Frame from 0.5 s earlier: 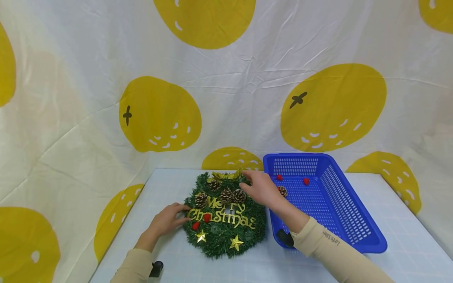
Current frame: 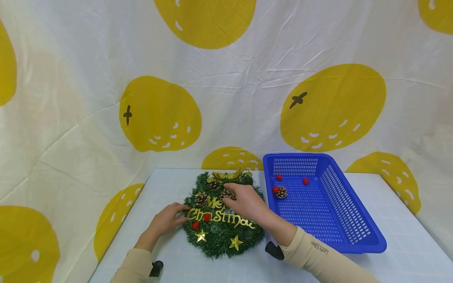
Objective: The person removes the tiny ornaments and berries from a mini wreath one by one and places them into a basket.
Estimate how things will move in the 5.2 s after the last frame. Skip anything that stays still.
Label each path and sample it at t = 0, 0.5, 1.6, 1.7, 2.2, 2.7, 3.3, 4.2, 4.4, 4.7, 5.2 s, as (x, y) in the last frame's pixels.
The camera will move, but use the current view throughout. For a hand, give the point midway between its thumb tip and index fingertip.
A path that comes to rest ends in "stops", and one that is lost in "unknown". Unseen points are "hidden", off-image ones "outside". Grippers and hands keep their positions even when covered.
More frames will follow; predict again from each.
small red berry: (207, 217) (207, 217) (206, 217) (206, 217) (207, 216) (209, 211) (216, 191) (254, 159) (264, 155) (274, 156) (284, 164)
right hand: (222, 194) (211, 211) (203, 223) (203, 224) (203, 221) (204, 214) (213, 194) (252, 159) (262, 154) (275, 156) (283, 167)

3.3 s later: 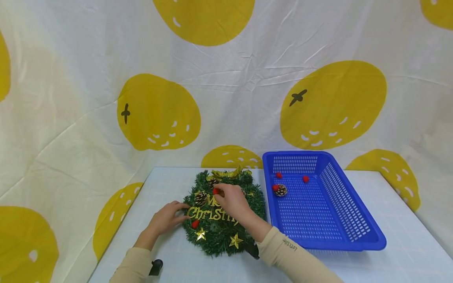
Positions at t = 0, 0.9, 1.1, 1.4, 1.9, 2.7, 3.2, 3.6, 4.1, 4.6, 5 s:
small red berry: (216, 190) (253, 158) (263, 153) (274, 155) (284, 163) (285, 172) (287, 174) (289, 176) stops
right hand: (212, 193) (251, 157) (262, 153) (274, 154) (283, 165) (283, 180) (283, 179) (273, 169) (254, 165) (235, 173) (220, 188)

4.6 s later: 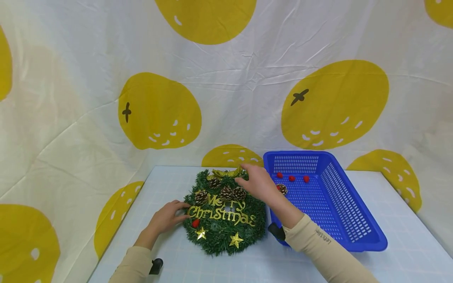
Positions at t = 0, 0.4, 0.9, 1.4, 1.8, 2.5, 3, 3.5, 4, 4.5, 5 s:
small red berry: (195, 223) (195, 223) (195, 223) (195, 223) (195, 223) (194, 223) (196, 221) (198, 219) (208, 202) (217, 189) (230, 172)
right hand: (236, 173) (221, 187) (198, 209) (190, 223) (189, 226) (192, 228) (194, 228) (193, 222) (204, 203) (214, 190) (226, 173)

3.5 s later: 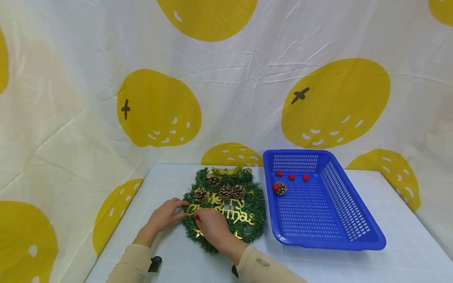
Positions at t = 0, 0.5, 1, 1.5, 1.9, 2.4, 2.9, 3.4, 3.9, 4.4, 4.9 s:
small red berry: (197, 217) (208, 200) (216, 187) (230, 171) (243, 161) (261, 157) (275, 165) (280, 170) (273, 174) stops
right hand: (192, 221) (203, 202) (214, 188) (226, 171) (240, 160) (261, 156) (275, 165) (280, 172) (280, 172) (261, 156) (239, 160)

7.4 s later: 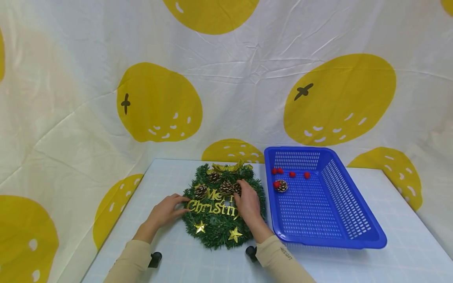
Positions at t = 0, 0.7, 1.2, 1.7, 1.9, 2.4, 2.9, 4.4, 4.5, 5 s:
small brown pine cone: (238, 188) (237, 185) (236, 181) (238, 176) (238, 174) (242, 164) (262, 152) (278, 172) stops
right hand: (235, 188) (236, 184) (235, 178) (235, 172) (233, 171) (238, 160) (259, 148) (278, 162) (276, 160) (260, 150)

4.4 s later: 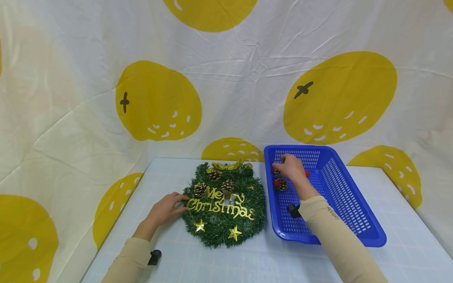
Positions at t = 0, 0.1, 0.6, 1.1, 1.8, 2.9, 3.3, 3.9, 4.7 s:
small brown pine cone: (227, 186) (227, 186) (227, 186) (227, 186) (227, 186) (227, 187) (228, 186) (228, 176) (248, 154)
right hand: (278, 161) (276, 159) (260, 148) (238, 157) (228, 177) (225, 186) (225, 185) (225, 175) (245, 153)

